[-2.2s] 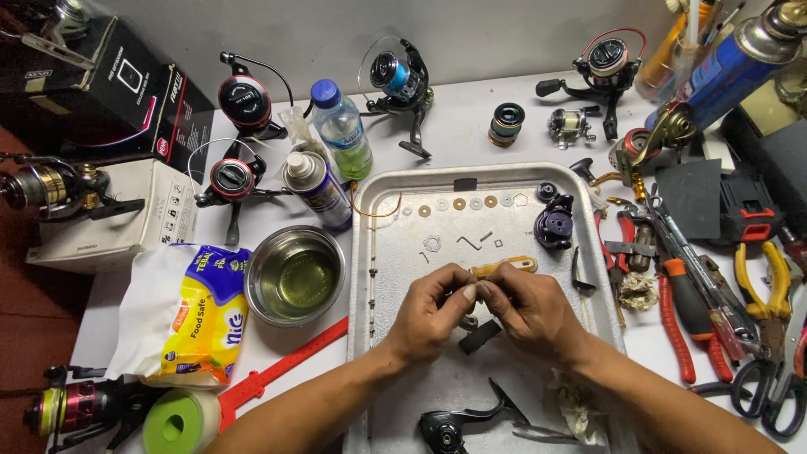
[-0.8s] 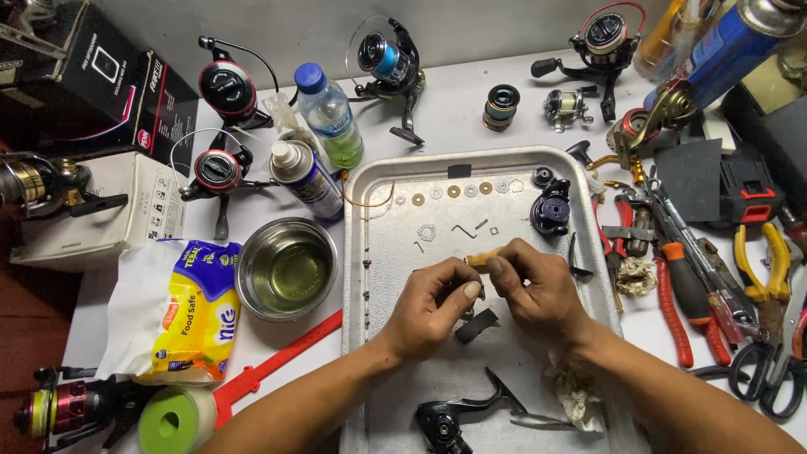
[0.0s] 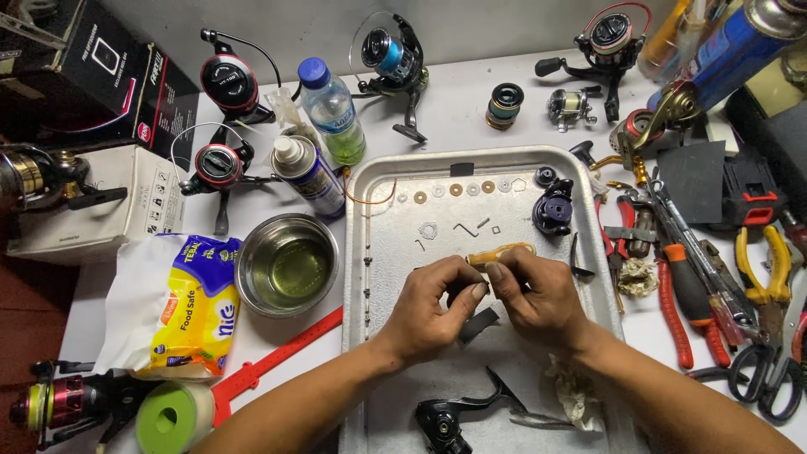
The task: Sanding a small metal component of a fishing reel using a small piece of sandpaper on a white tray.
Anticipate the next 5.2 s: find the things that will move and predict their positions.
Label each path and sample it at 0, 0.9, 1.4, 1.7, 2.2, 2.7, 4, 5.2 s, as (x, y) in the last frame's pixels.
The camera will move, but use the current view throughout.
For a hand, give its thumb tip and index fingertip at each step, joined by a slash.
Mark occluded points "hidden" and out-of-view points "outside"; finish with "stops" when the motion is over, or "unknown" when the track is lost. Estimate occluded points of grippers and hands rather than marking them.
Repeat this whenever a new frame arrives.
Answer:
right hand: (493, 260)/(495, 281) (481, 271)/(486, 284) (482, 274)/(483, 278) (481, 277)/(490, 287) (480, 275)/(492, 287) stops

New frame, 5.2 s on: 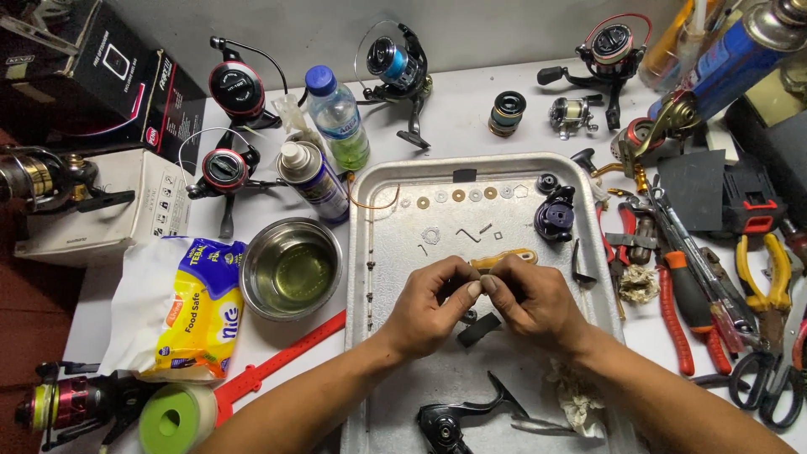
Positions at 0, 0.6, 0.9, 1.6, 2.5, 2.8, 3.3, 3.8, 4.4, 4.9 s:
small folded piece of sandpaper: hidden (483, 272) (484, 271) (486, 268) (487, 283) (489, 290) (487, 296) (483, 287) (479, 275) (486, 271)
right hand: (487, 277)/(489, 290) (492, 268)/(492, 285) (483, 268)/(486, 282) (488, 265)/(486, 277) (493, 283)/(490, 280) (494, 295)/(495, 296) (491, 295)/(494, 289) (504, 275)/(503, 261) (481, 273)/(483, 284) (486, 277)/(499, 292)

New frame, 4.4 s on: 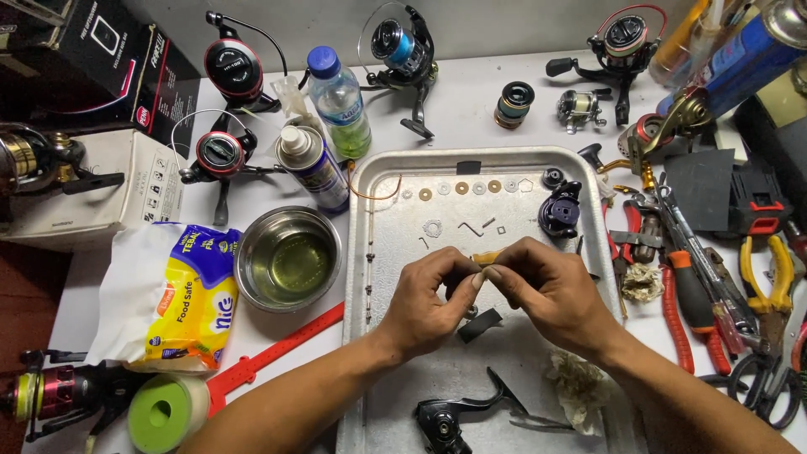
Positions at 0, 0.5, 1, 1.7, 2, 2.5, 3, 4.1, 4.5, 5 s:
small metal reel component: hidden hidden hidden hidden hidden (486, 276) hidden (490, 315) stops
small folded piece of sandpaper: (484, 270) (491, 266) (491, 266) (495, 269) (492, 267) (492, 269) (488, 268) (494, 308) stops
left hand: (480, 273)/(483, 279) (488, 285)/(486, 292) (492, 292)/(491, 295) (486, 285)/(487, 288) (492, 291)/(491, 296) (483, 277)/(485, 282) (486, 287)/(487, 292) (490, 310)/(493, 319) (493, 314)/(494, 324) (494, 313)/(494, 326)
right hand: (487, 268)/(488, 279) (491, 272)/(503, 287) (491, 268)/(507, 287) (491, 280)/(502, 298) (490, 270)/(504, 289) (496, 269)/(500, 282) (490, 273)/(500, 289) (488, 315)/(506, 321) (489, 324)/(516, 316) (488, 322)/(512, 312)

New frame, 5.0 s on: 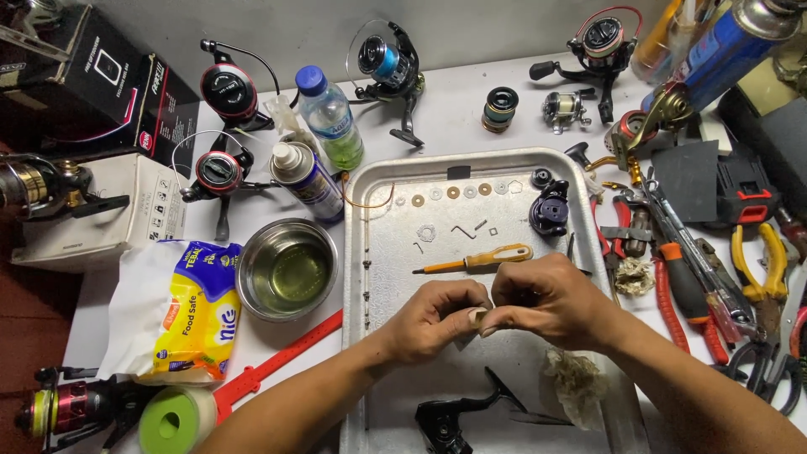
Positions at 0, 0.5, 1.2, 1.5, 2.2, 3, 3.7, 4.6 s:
small metal reel component: (480, 315) (487, 309) hidden hidden (481, 297) (475, 280) (476, 293) (474, 290)
small folded piece of sandpaper: (488, 306) (490, 303) hidden hidden (484, 280) (484, 269) (475, 283) (476, 279)
left hand: (483, 312)/(484, 325) (483, 310)/(485, 324) (490, 316)/(492, 329) (492, 316)/(496, 330) (474, 287)/(483, 299) (467, 274)/(479, 282) (476, 291)/(478, 303) (472, 287)/(481, 302)
right hand: (479, 322)/(502, 312) (477, 325)/(497, 314) (487, 338)/(511, 320) (483, 337)/(513, 321) (488, 286)/(487, 283) (490, 270)/(481, 263) (478, 292)/(481, 278) (479, 286)/(473, 279)

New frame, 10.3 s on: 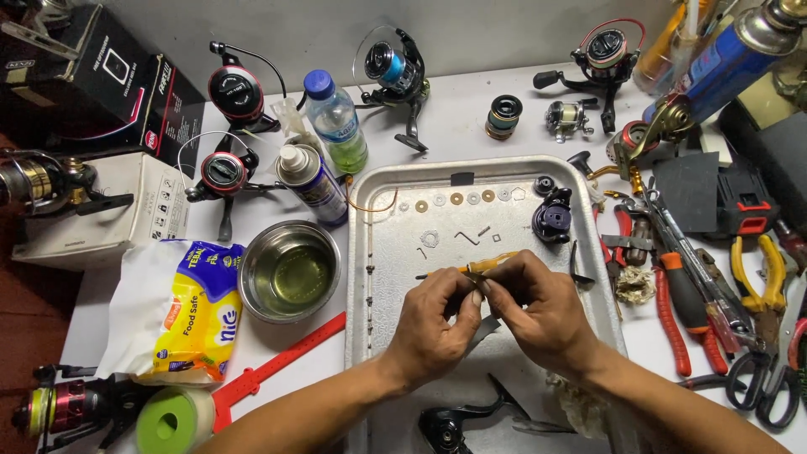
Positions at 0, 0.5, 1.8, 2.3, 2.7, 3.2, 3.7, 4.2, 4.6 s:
small folded piece of sandpaper: (479, 280) (480, 279) (480, 276) (478, 277) (478, 275) (478, 275) (493, 271) (481, 283) (490, 274)
left hand: (475, 297)/(471, 304) (475, 293)/(473, 303) (478, 292)/(483, 293) (476, 292)/(482, 298) (474, 286)/(476, 299) (477, 289)/(486, 298) stops
right hand: (483, 292)/(485, 282) (486, 291)/(486, 281) (485, 286)/(486, 279) (485, 288)/(486, 277) (485, 288)/(485, 276) (482, 288)/(484, 278) (495, 272)/(494, 273) (480, 292)/(482, 286) (496, 278)/(495, 279)

